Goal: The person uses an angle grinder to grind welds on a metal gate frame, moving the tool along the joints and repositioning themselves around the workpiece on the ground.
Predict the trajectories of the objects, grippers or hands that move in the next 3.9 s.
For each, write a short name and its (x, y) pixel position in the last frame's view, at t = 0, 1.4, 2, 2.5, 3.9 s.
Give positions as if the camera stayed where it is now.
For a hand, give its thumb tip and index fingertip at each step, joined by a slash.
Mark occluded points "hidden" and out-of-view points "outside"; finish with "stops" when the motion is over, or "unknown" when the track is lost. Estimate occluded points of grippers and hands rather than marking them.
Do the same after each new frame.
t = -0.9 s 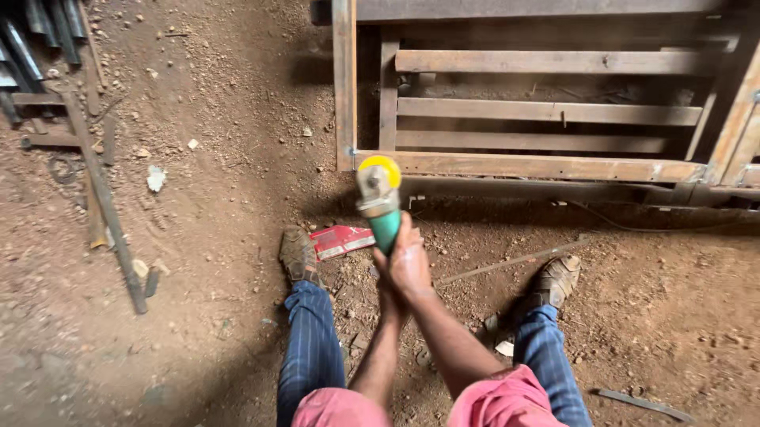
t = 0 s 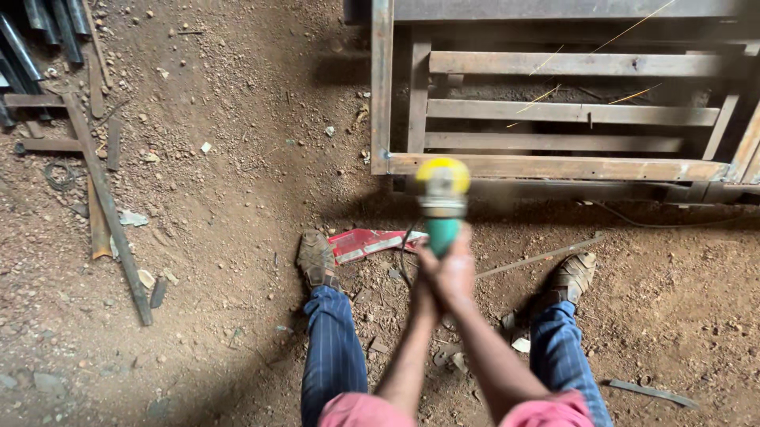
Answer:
green angle grinder with yellow disc: (443, 211) (412, 218) (428, 227) (429, 229) (679, 225)
left hand: (432, 252)/(446, 250) (399, 265)/(422, 255) (423, 275)/(448, 260) (427, 277)/(449, 262) (675, 287)/(640, 260)
right hand: (421, 246)/(455, 224) (400, 257)/(433, 226) (420, 270)/(451, 230) (421, 268)/(455, 231) (660, 253)/(696, 238)

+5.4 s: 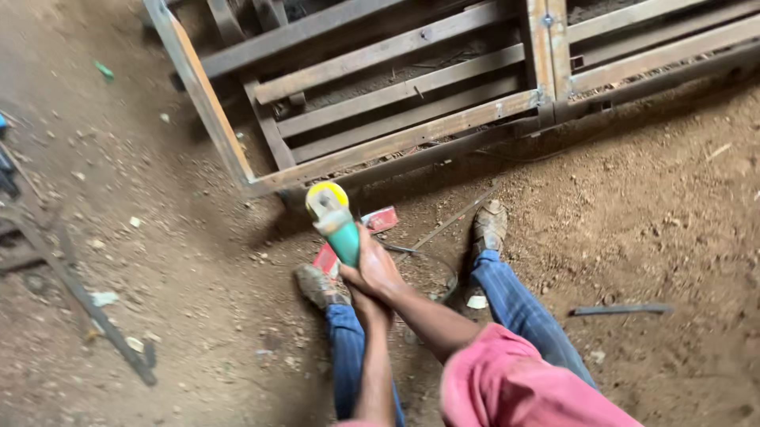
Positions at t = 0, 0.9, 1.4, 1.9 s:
green angle grinder with yellow disc: (336, 227) (493, 194) (563, 147) (587, 241)
left hand: (342, 273)/(360, 260) (521, 253)/(492, 233) (580, 218)/(541, 185) (537, 342)/(539, 313)
right hand: (340, 264)/(358, 217) (488, 227)/(516, 193) (546, 178)/(576, 159) (570, 263)/(593, 242)

